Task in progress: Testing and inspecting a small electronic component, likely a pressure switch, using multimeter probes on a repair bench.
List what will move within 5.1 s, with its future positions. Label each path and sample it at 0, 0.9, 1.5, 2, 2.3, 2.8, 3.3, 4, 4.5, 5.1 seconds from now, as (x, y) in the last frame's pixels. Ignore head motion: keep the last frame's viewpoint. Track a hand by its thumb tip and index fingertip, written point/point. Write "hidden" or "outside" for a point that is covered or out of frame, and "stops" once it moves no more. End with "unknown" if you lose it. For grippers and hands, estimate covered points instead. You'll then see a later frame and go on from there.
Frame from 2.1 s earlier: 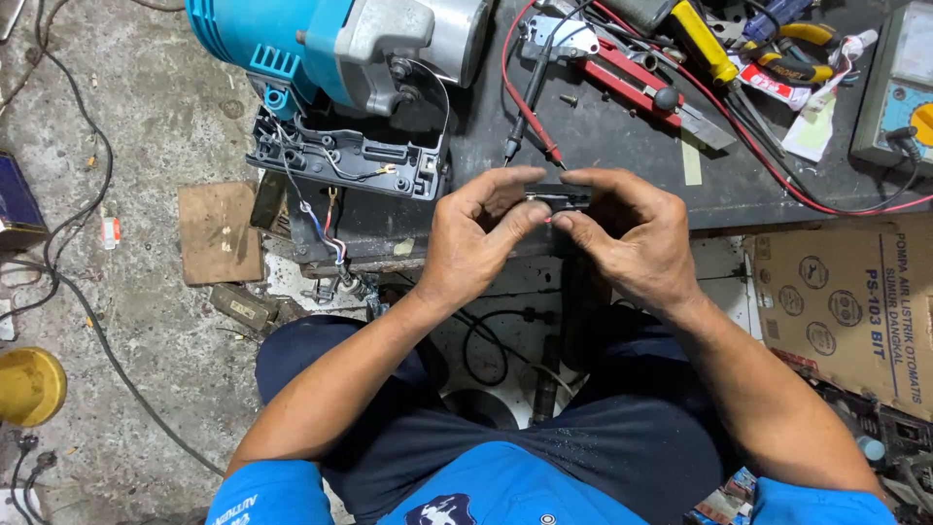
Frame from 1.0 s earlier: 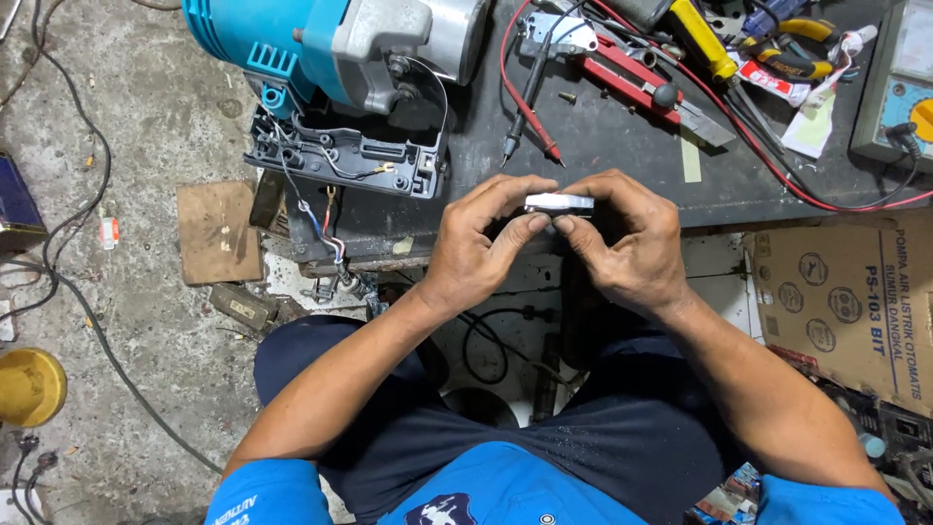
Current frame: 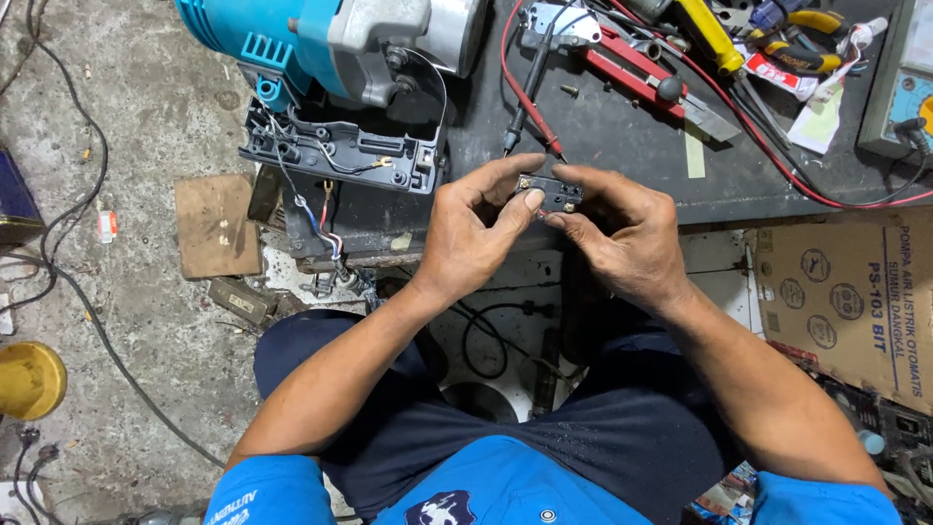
small black switch: (550, 193) (550, 192) (534, 188) (537, 190) (532, 187) (522, 185) (519, 186) (531, 215) (503, 212) (531, 211)
black multimeter probe: (526, 98) (526, 98) (526, 98) (526, 98) (526, 98) (526, 98) (546, 95) (614, 186) (662, 162) (662, 166)
red multimeter probe: (544, 128) (544, 128) (544, 128) (544, 128) (544, 128) (544, 128) (571, 89) (634, 191) (673, 149) (696, 177)
left hand: (534, 188)/(538, 150) (534, 180)/(536, 149) (543, 196)/(537, 157) (546, 197)/(540, 160) (535, 188)/(533, 149) (522, 182)/(517, 151) (525, 191)/(515, 162) (534, 210)/(541, 180) (511, 223)/(503, 185) (535, 221)/(533, 185)
right hand: (542, 212)/(551, 169) (546, 215)/(567, 175) (763, 98)/(775, 73) (750, 104)/(764, 82) (707, 108)/(720, 101) (553, 127)/(516, 110) (584, 60)/(553, 55) (614, 185)/(604, 152) (670, 166)/(682, 150) (666, 168)/(658, 139)

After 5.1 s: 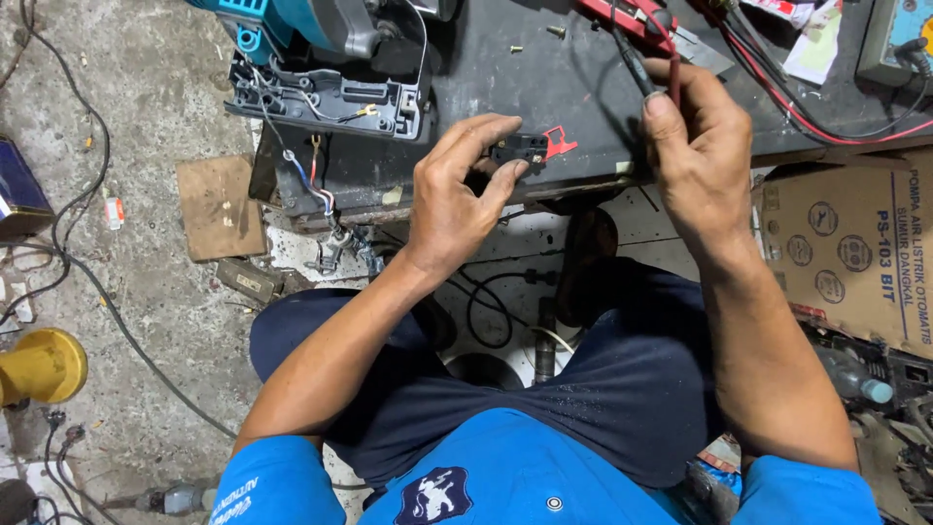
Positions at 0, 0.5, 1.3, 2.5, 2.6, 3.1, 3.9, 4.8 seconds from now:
black multimeter probe: (641, 79) (618, 72) (520, 70) (447, 82) (451, 84) (449, 85) (460, 87) (499, 100)
red multimeter probe: (675, 85) (642, 81) (595, 77) (590, 121) (588, 124) (585, 124) (578, 127) (567, 124)
left hand: (522, 161)/(518, 123) (519, 160)/(515, 127) (517, 153)/(508, 85) (485, 127)/(481, 108) (487, 129)/(484, 110) (487, 128)/(483, 109) (487, 130)/(488, 101) (499, 140)/(502, 113)
right hand: (653, 96)/(645, 68) (630, 103)/(601, 90) (545, 94)/(525, 88) (559, 129)/(556, 131) (554, 134)/(555, 130) (549, 135)/(552, 133) (541, 140)/(547, 138) (508, 125)/(502, 115)

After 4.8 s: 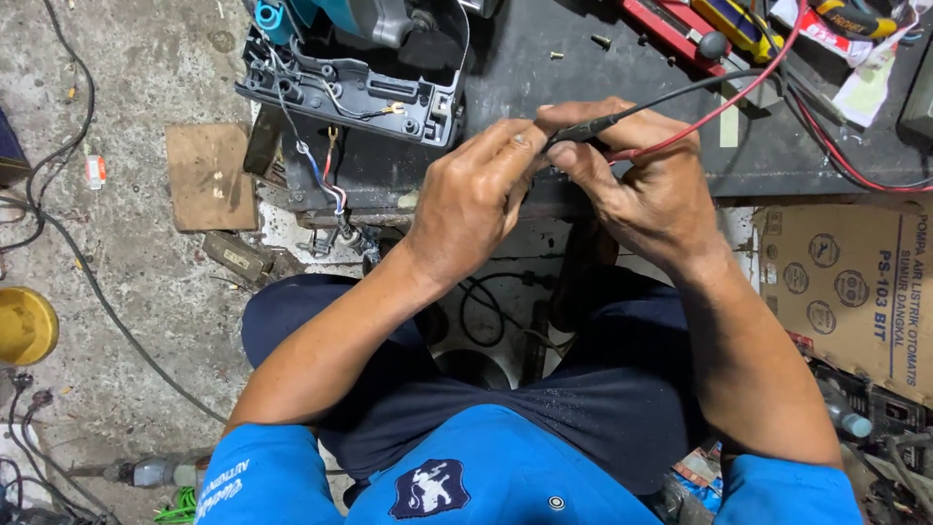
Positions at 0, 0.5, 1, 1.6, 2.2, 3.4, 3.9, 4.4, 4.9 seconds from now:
black multimeter probe: (570, 134) (575, 135) (572, 138) (577, 135) (577, 135) (592, 131) (604, 128) stops
red multimeter probe: (621, 155) (630, 147) (646, 136) (626, 144) (623, 152) (635, 146) stops
left hand: (534, 154)/(543, 127) (518, 163)/(553, 111) (531, 158)/(554, 111) (505, 166)/(552, 110) (536, 156)/(556, 110) (533, 191)/(538, 140) (536, 188)/(532, 146) stops
right hand: (554, 147)/(546, 132) (580, 145)/(588, 123) (592, 134)/(590, 97) (569, 152)/(569, 135) (563, 145)/(567, 147) (580, 131)/(574, 121) (585, 135)/(575, 130) stops

